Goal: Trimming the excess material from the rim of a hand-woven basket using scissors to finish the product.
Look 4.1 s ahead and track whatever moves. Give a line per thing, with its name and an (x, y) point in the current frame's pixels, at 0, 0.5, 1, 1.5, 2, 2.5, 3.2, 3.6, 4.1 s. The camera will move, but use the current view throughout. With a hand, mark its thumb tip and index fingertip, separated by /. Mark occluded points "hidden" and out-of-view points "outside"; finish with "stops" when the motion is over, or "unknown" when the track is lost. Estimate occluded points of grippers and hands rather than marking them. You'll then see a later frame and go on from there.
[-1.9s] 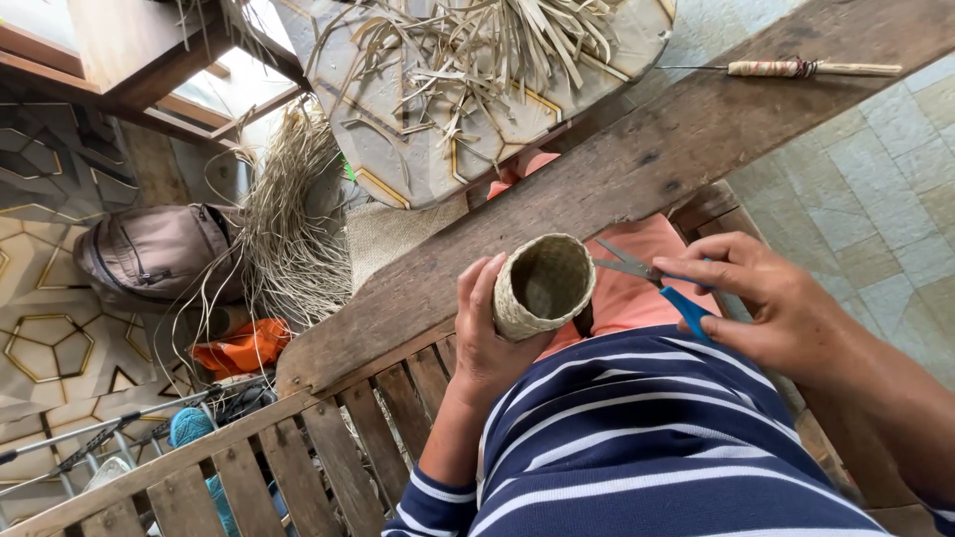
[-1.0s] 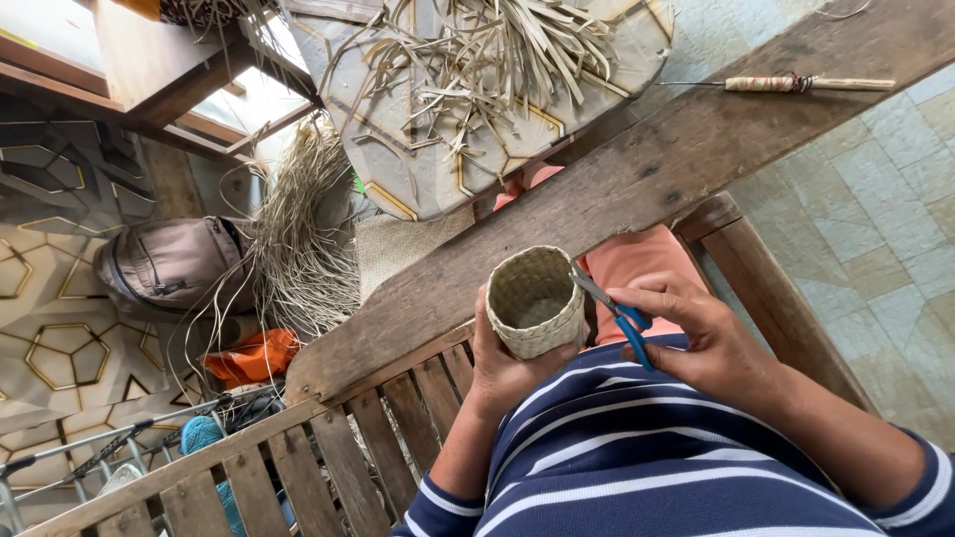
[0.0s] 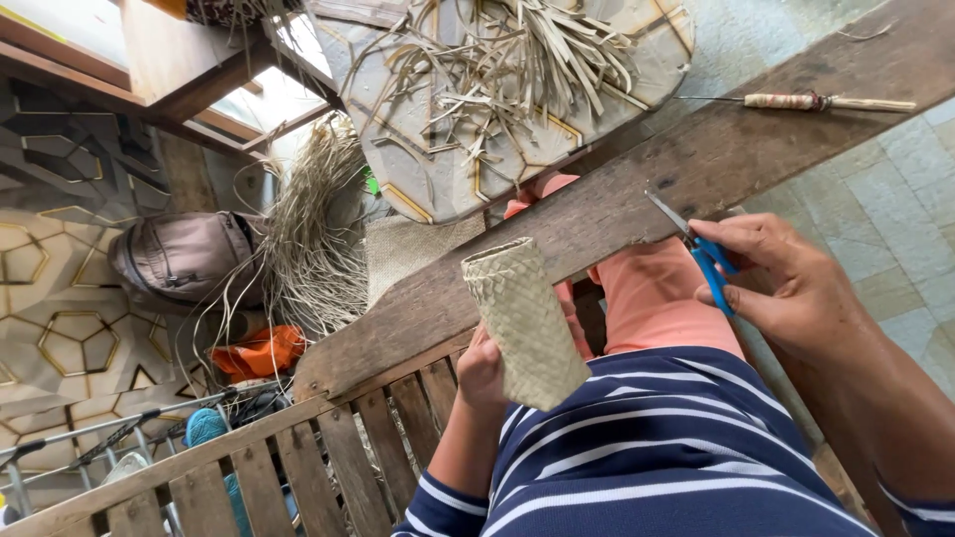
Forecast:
small woven basket: (524, 322) (565, 323) (555, 329) (551, 348) (556, 353) (555, 357) (558, 360) (563, 362) (545, 305)
blue-handled scissors: (697, 246) (609, 274) (642, 268) (637, 292) (642, 292) (646, 290) (643, 294) (689, 271) (700, 240)
left hand: (499, 349)/(555, 284) (530, 336)/(544, 274) (528, 339)/(556, 303) (511, 337)/(580, 303) (515, 341)/(589, 317) (515, 336)/(595, 321) (526, 341)/(601, 327) (527, 342)/(606, 326) (524, 303)/(533, 277)
right hand: (703, 296)/(699, 229) (600, 331)/(606, 247) (657, 305)/(641, 252) (652, 310)/(634, 275) (663, 310)/(645, 282) (668, 292)/(649, 280) (663, 298)/(646, 284) (690, 283)/(691, 247) (698, 286)/(705, 227)

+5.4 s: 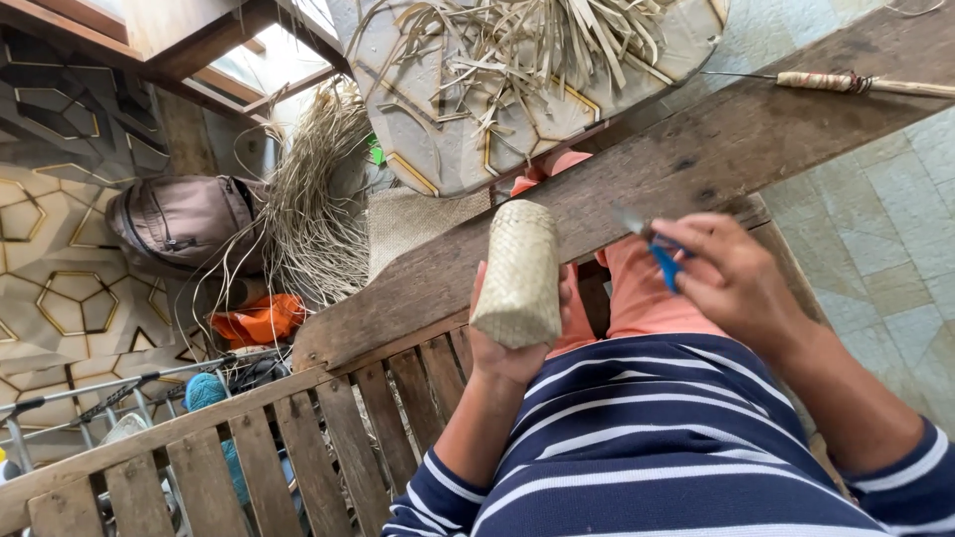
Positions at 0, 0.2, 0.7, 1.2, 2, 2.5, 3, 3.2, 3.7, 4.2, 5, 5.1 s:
small woven basket: (519, 274) (521, 274) (550, 278) (554, 277) (549, 276) (581, 255) (614, 259) (596, 237) (584, 231) (574, 233) (589, 236) (591, 236)
blue-handled scissors: (655, 248) (670, 196) (618, 294) (615, 286) (629, 299) (651, 225) (664, 229) (709, 209) (728, 226) (699, 249) (684, 255) (679, 256)
left hand: (482, 265)/(555, 256) (482, 262)/(539, 248) (515, 267)/(559, 254) (518, 266)/(561, 256) (520, 264)/(555, 252) (586, 251)/(526, 219) (596, 289)/(626, 218) (555, 248)/(615, 205) (528, 220)/(602, 215) (527, 229)/(582, 212) (534, 226)/(614, 226) (535, 223)/(611, 226)
right hand: (668, 281)/(653, 228) (698, 218)/(682, 190) (671, 295)/(617, 295) (663, 303)/(615, 280) (658, 318)/(617, 287) (668, 269)/(655, 202) (678, 272)/(671, 212) (699, 252)/(728, 183) (730, 267)/(741, 200) (712, 285)/(705, 234) (722, 289)/(684, 246) (721, 286)/(679, 250)

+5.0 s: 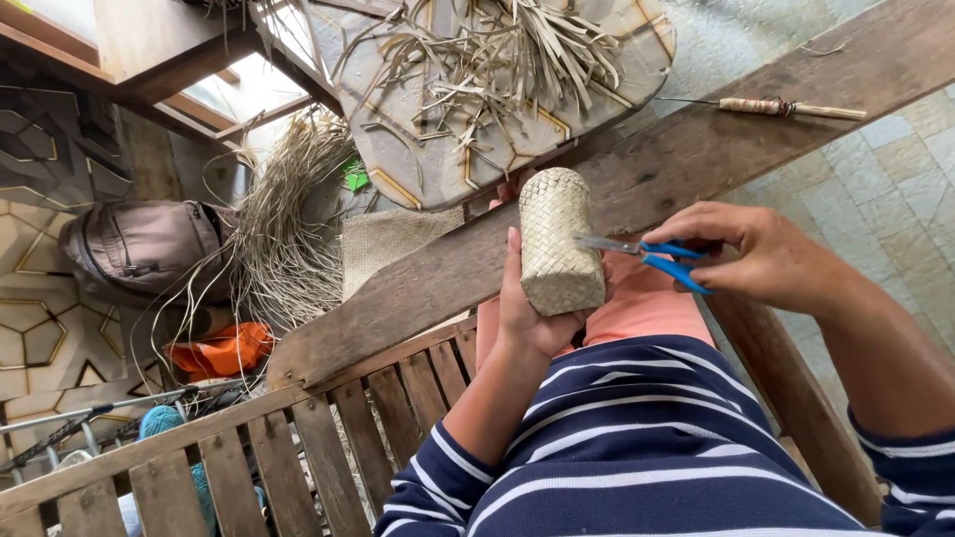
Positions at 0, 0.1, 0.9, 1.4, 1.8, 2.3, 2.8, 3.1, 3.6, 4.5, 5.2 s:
small woven basket: (561, 242) (563, 241) (528, 233) (530, 234) (531, 232) stops
blue-handled scissors: (646, 252) (642, 253) (634, 292) (630, 291) (632, 286) (629, 285) (629, 293) stops
left hand: (511, 232)/(584, 232) (512, 230)/(581, 233) (483, 232)/(551, 223) (487, 233)/(554, 225) (487, 235)/(553, 226) (492, 232)/(562, 226) (490, 229)/(566, 226) (491, 230)/(566, 225) (491, 229)/(566, 222) (491, 229)/(565, 209) (495, 231)/(569, 213)
right hand: (681, 282)/(646, 244) (679, 278)/(642, 247) (633, 334)/(633, 274) (622, 328)/(626, 279) (623, 323)/(629, 271) (616, 321)/(622, 270) (622, 331)/(624, 278) (623, 320)/(620, 275) (623, 321)/(622, 278) (616, 341)/(621, 288) (618, 335)/(621, 287)

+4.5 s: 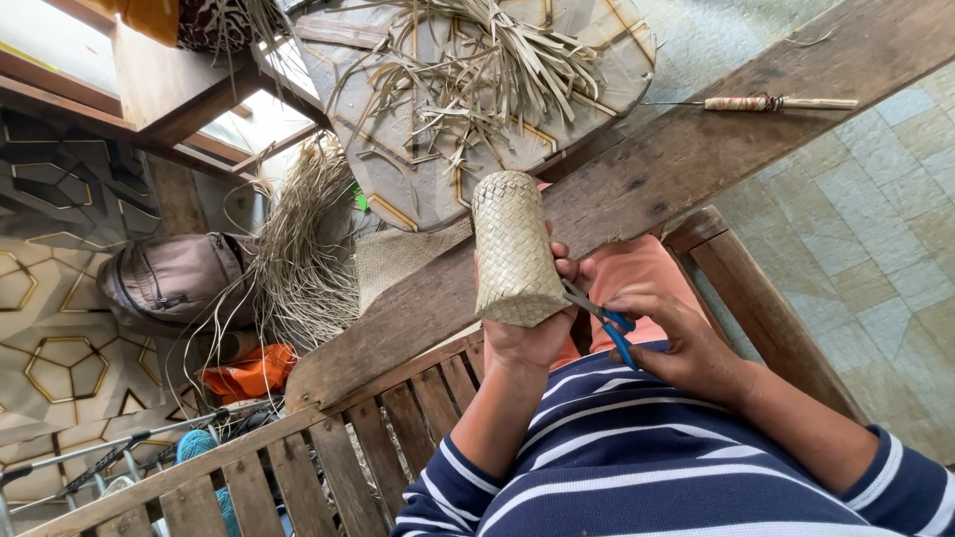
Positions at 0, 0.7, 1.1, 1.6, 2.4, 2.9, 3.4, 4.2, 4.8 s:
small woven basket: (518, 248) (523, 247) (525, 248) (543, 253) (514, 257) (520, 260) (511, 263) (528, 270) (542, 255)
blue-handled scissors: (604, 318) (609, 316) (615, 312) (667, 193) (648, 157) stops
left hand: (477, 251)/(548, 225) (481, 252)/(553, 229) (481, 254)/(554, 232) (498, 260)/(538, 232) (473, 257)/(514, 238) (473, 261)/(503, 233) (484, 227)/(466, 229) (533, 261)/(492, 244) (578, 281)/(484, 232)
right hand: (606, 354)/(606, 302) (609, 348)/(607, 300) (617, 337)/(613, 291) (695, 219)/(689, 200) (687, 159)/(682, 167) (690, 156)/(671, 155) (562, 298)/(557, 279) (578, 304)/(573, 298) (592, 293)/(598, 296)

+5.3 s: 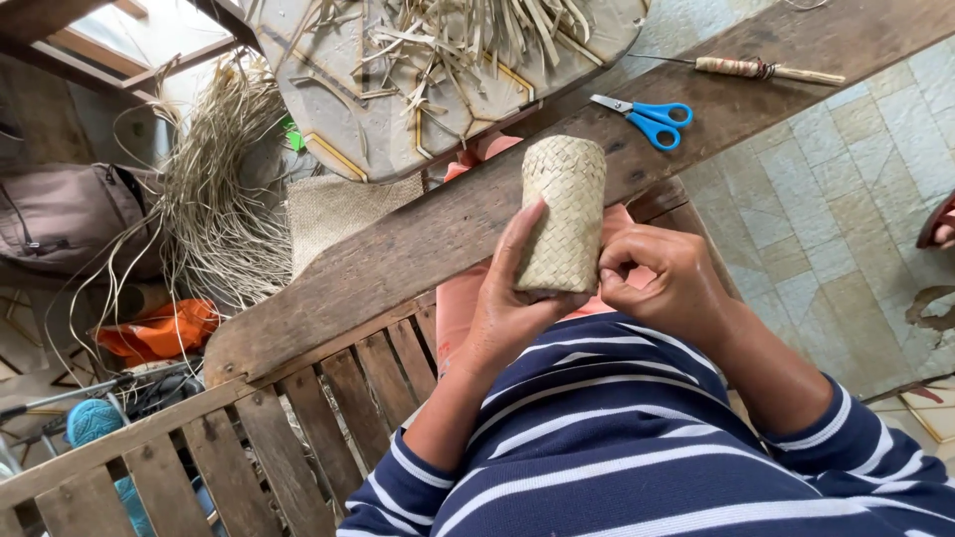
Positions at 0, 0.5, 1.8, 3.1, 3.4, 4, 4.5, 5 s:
small woven basket: (561, 216) (597, 290) (573, 335) (571, 337) (572, 338) (573, 333) (568, 320) (570, 312)
left hand: (587, 295)/(532, 200) (547, 271)/(567, 254) (569, 302)/(562, 256) (562, 292)/(563, 255) (571, 293)/(566, 255) (571, 278)/(568, 248) (556, 266)/(561, 242) (556, 254)/(573, 237)
right hand: (598, 272)/(605, 279) (622, 335)/(576, 208) (577, 337)/(572, 229) (573, 268)/(565, 271) (575, 265)/(571, 266) (583, 262)/(579, 260) (676, 133)/(668, 117) (657, 130)/(663, 123)

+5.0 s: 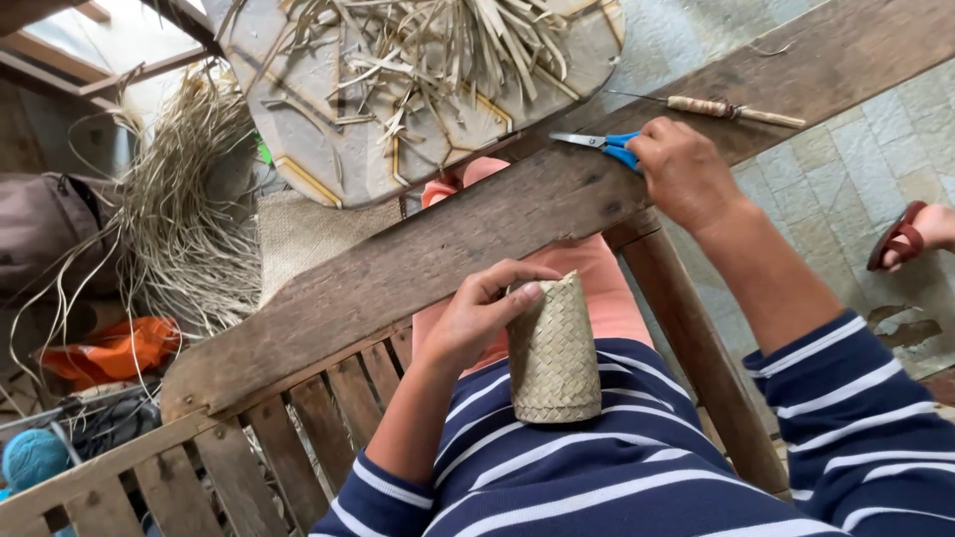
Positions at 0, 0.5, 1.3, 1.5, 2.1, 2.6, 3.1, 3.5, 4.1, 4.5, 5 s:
small woven basket: (554, 351) (552, 349) (563, 356) (566, 361) (571, 366) (570, 366) (571, 367) (576, 368) stops
blue-handled scissors: (606, 145) (612, 145) (647, 260) (635, 269) (629, 274) (630, 275) (637, 276) (643, 284) (653, 277) stops
left hand: (539, 292)/(556, 274) (543, 286)/(556, 281) (561, 290)/(578, 288) (565, 293)/(580, 291) (571, 295)/(591, 295) (570, 295)/(588, 293) (570, 297)/(589, 295) (578, 297)/(596, 293) (582, 310)/(600, 288) (586, 307)/(600, 295) (586, 301)/(599, 290)
right hand: (635, 163)/(641, 157) (663, 160)/(617, 129) (690, 243)/(642, 251) (680, 239)/(631, 259) (683, 232)/(630, 265) (689, 233)/(629, 268) (685, 235)/(635, 265) (678, 263)/(642, 273) (705, 245)/(652, 267) (710, 243)/(651, 269) (695, 263)/(652, 272)

